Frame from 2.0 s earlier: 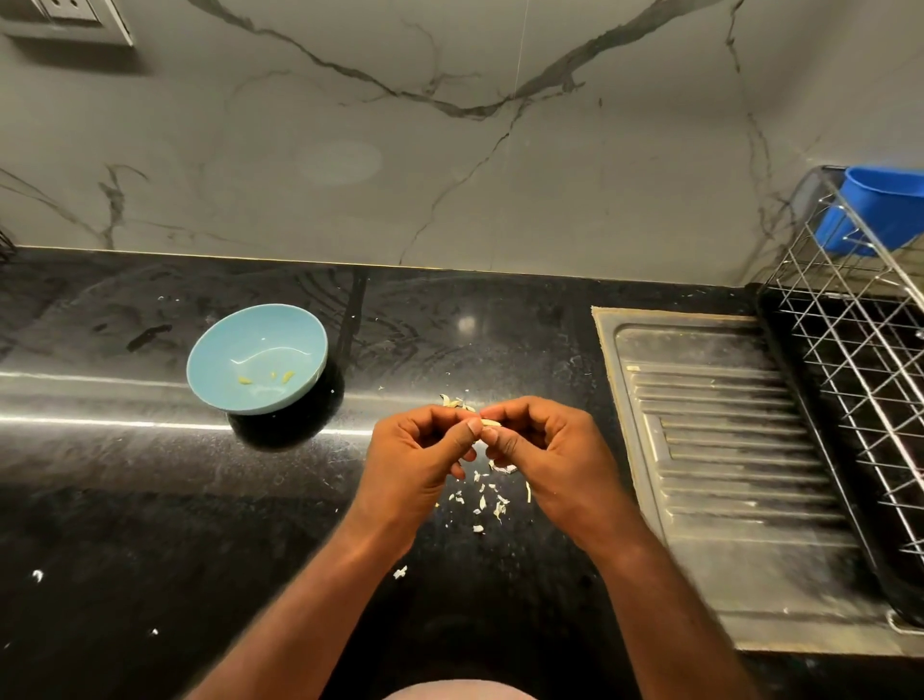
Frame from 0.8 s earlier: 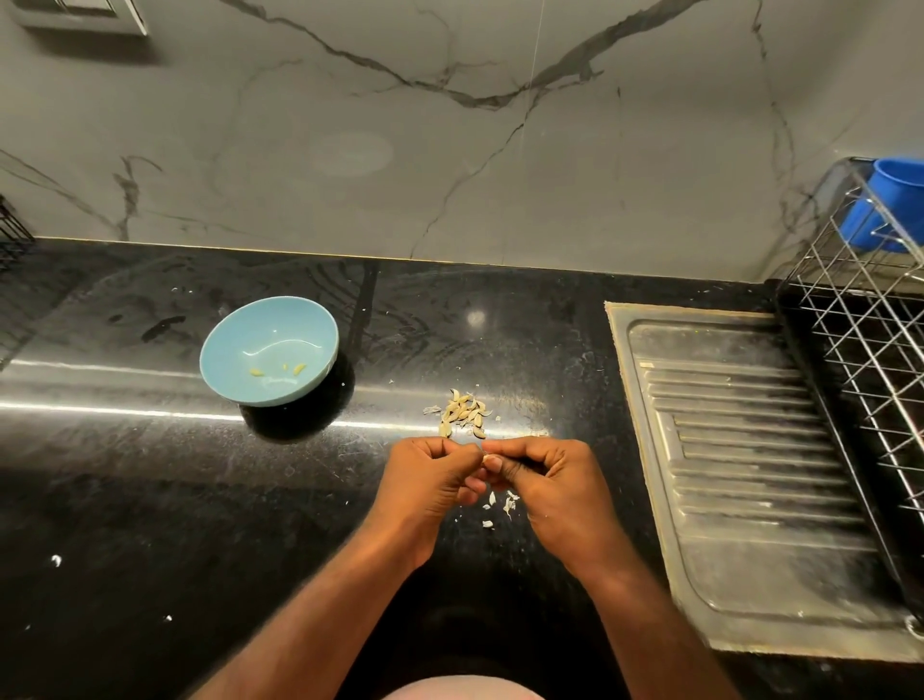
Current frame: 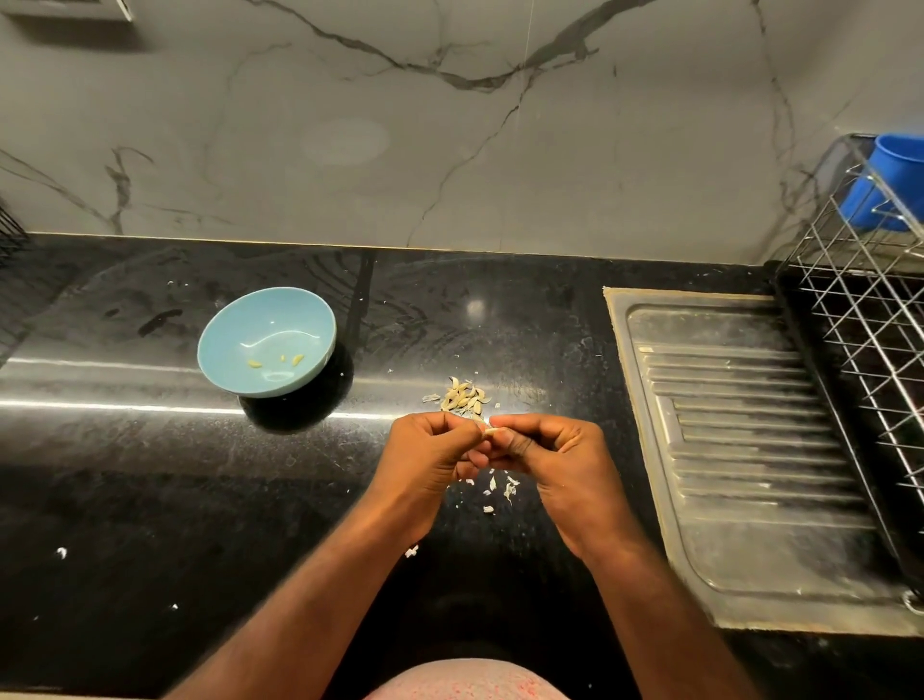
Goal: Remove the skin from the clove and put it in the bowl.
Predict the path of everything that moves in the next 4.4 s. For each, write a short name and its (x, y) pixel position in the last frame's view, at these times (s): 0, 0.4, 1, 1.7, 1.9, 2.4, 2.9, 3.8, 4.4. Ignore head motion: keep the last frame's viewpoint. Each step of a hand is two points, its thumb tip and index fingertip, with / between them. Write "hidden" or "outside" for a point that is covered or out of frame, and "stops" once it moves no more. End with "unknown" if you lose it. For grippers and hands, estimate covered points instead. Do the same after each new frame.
small garlic clove: (489, 432) (494, 430) (488, 441) (489, 434) (497, 426) (499, 424) (489, 429) (492, 427) (502, 416)
left hand: (487, 434)/(491, 441) (492, 431)/(495, 435) (488, 443)/(492, 449) (482, 430)/(488, 436) (472, 427)/(477, 435) (489, 429)/(495, 420) (495, 433)/(489, 442) (483, 417)/(475, 423) (495, 426)/(499, 407)
right hand: (497, 435)/(490, 421) (496, 435)/(492, 415) (494, 444)/(487, 428) (493, 441)/(486, 428) (497, 434)/(494, 423) (503, 430)/(504, 415) (493, 441)/(488, 425) (500, 432)/(499, 416) (518, 417)/(503, 418)

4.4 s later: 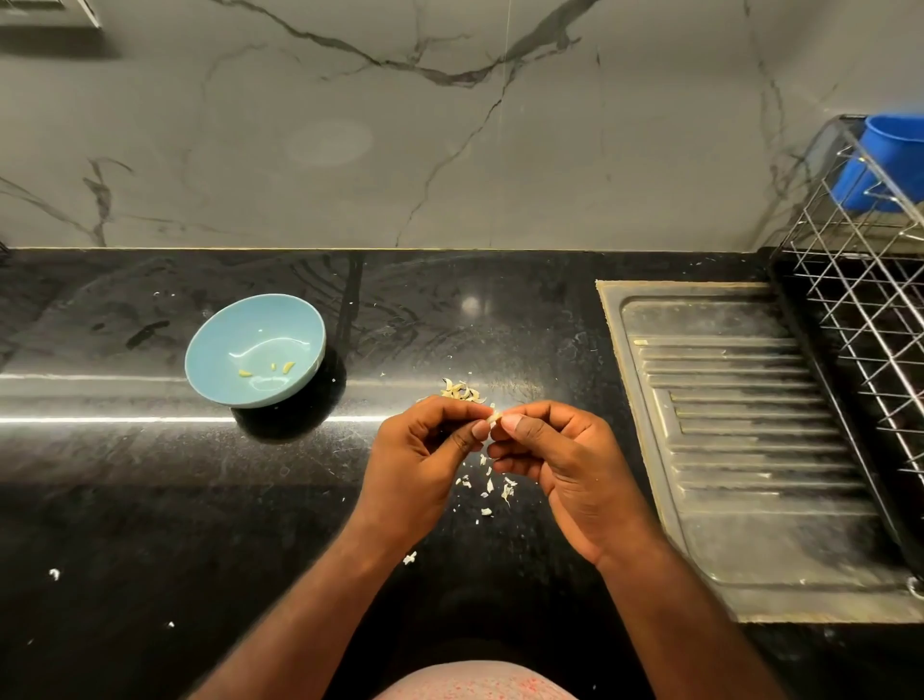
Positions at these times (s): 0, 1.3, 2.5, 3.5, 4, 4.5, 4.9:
small garlic clove: (494, 420) (492, 415) (491, 422) (502, 421) (495, 412) (476, 403) (484, 409)
left hand: (486, 430)/(490, 410) (487, 425)/(492, 413) (487, 426)/(490, 413) (504, 438)/(505, 415) (491, 427)/(498, 415) (476, 413)/(487, 402) (483, 422)/(489, 407)
right hand: (509, 421)/(494, 421) (499, 423)/(501, 432) (499, 420)/(494, 420) (501, 417)/(501, 426) (503, 411)/(502, 423) (529, 394)/(525, 431) (525, 417)/(521, 402)

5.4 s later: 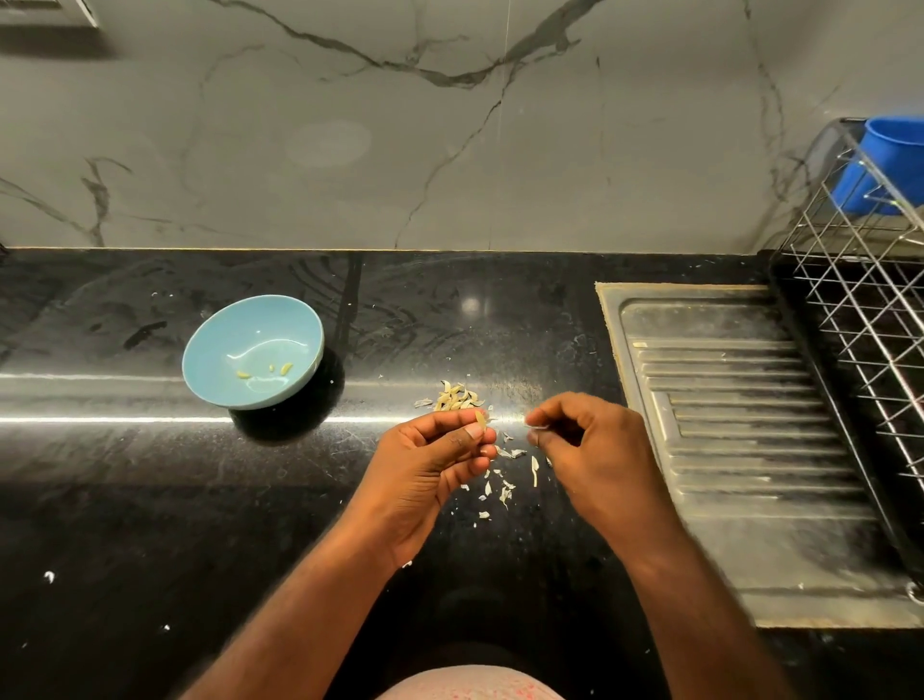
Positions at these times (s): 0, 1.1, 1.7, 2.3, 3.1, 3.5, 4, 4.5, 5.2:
small garlic clove: (481, 420) (491, 425) (498, 425) (506, 427) (487, 430) (486, 430) (481, 430) (492, 422) (507, 416)
left hand: (481, 431)/(486, 417) (489, 438)/(492, 417) (500, 436)/(499, 424) (493, 439)/(501, 411) (486, 428)/(490, 435) (479, 431)/(486, 435) (478, 433)/(482, 440) (480, 425)/(482, 435) (499, 424)/(508, 417)
right hand: (527, 432)/(526, 424) (537, 433)/(520, 419) (500, 427)/(496, 422) (511, 422)/(508, 431) (496, 440)/(485, 426) (492, 438)/(481, 425) (486, 440)/(478, 421) (493, 428)/(489, 413) (513, 427)/(497, 405)

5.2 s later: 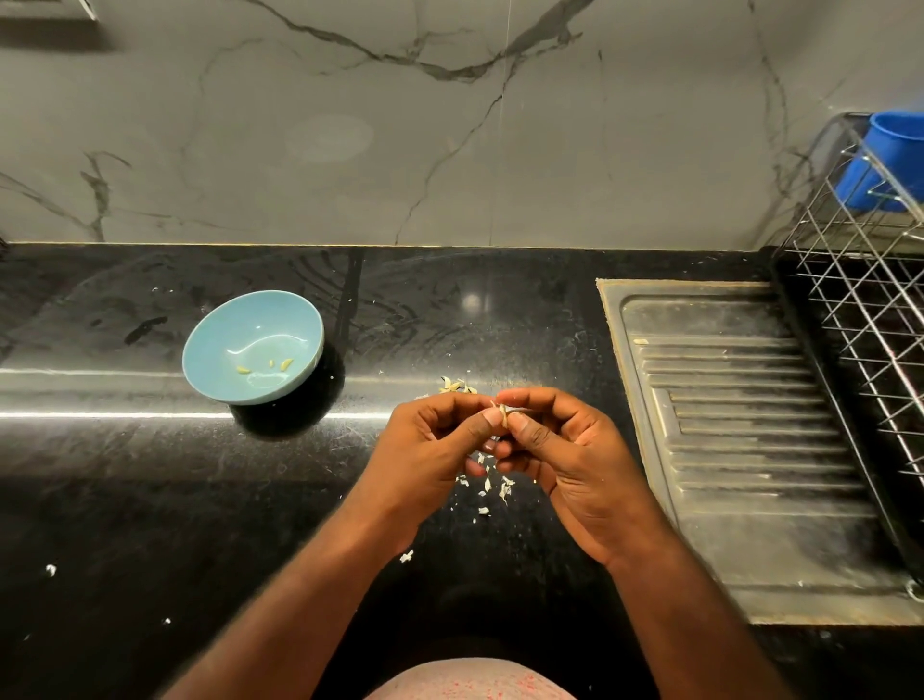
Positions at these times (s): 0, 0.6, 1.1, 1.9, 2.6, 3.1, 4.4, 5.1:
small garlic clove: (507, 411) (514, 407) (506, 412) (506, 428) (500, 420) (497, 413) (501, 419) (481, 405)
left hand: (499, 419)/(508, 413) (485, 420)/(497, 436) (485, 427)/(498, 421) (492, 434)/(504, 419) (496, 426)/(496, 412) (497, 429)/(502, 412) (502, 438)/(505, 416) (476, 408)/(498, 411)
right hand: (513, 422)/(497, 400) (520, 415)/(511, 398) (517, 416)/(506, 404) (504, 425)/(502, 430) (504, 418)/(504, 426) (505, 417)/(503, 426) (501, 427)/(498, 427) (538, 407)/(519, 431)

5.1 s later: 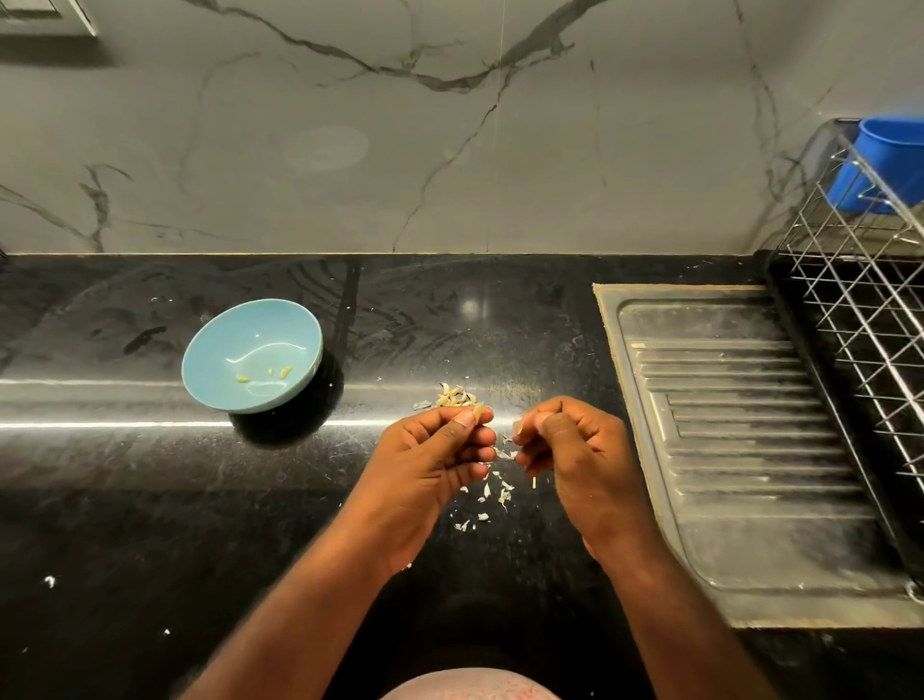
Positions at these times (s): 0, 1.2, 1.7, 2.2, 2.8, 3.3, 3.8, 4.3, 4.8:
small garlic clove: (478, 411) (503, 409) (504, 427) (507, 424) (497, 431) (482, 431) (455, 419) (437, 420) (360, 386)
left hand: (473, 414)/(495, 417) (493, 424)/(486, 473) (508, 442)/(511, 437) (506, 437)/(512, 436) (502, 439)/(503, 430) (481, 435)/(483, 435) (450, 418)/(449, 421) (416, 421)/(419, 427) (364, 423)/(371, 437)
right hand: (534, 412)/(516, 436) (519, 416)/(506, 411) (520, 435)/(509, 428) (528, 425)/(517, 426) (512, 439)/(505, 427) (486, 441)/(489, 430) (460, 424)/(451, 415) (432, 427)/(420, 419) (346, 390)/(344, 395)

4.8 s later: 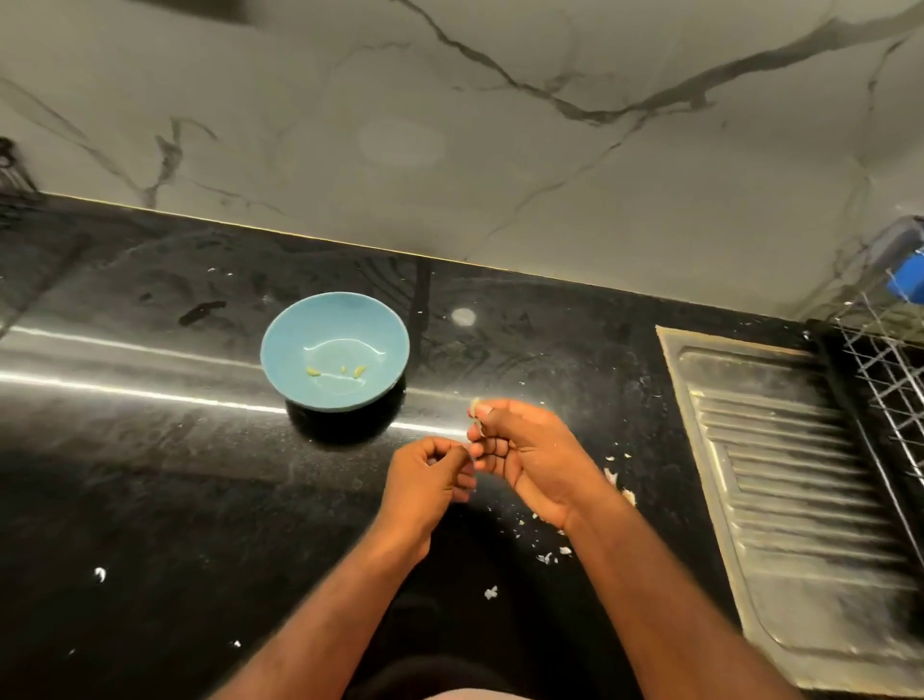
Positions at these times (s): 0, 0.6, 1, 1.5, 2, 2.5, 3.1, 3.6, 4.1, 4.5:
small garlic clove: (475, 406) (391, 358) (316, 384) stops
left hand: (470, 442)/(476, 459) (443, 460)/(450, 466) (441, 457)/(447, 464) (523, 487)/(518, 488) (521, 496)/(531, 487) (503, 468)/(509, 458) (510, 438)/(502, 425) (509, 448)/(510, 443) (490, 438)/(492, 425) (484, 430)/(491, 427)
right hand: (474, 411)/(466, 414) (391, 362)/(389, 364) (390, 346)/(385, 357) (556, 469)/(568, 471) (594, 484)/(603, 483) (576, 492)/(583, 474) (568, 427)/(552, 418) (570, 423)/(559, 424) (539, 431)/(535, 439) (581, 434)/(573, 426)

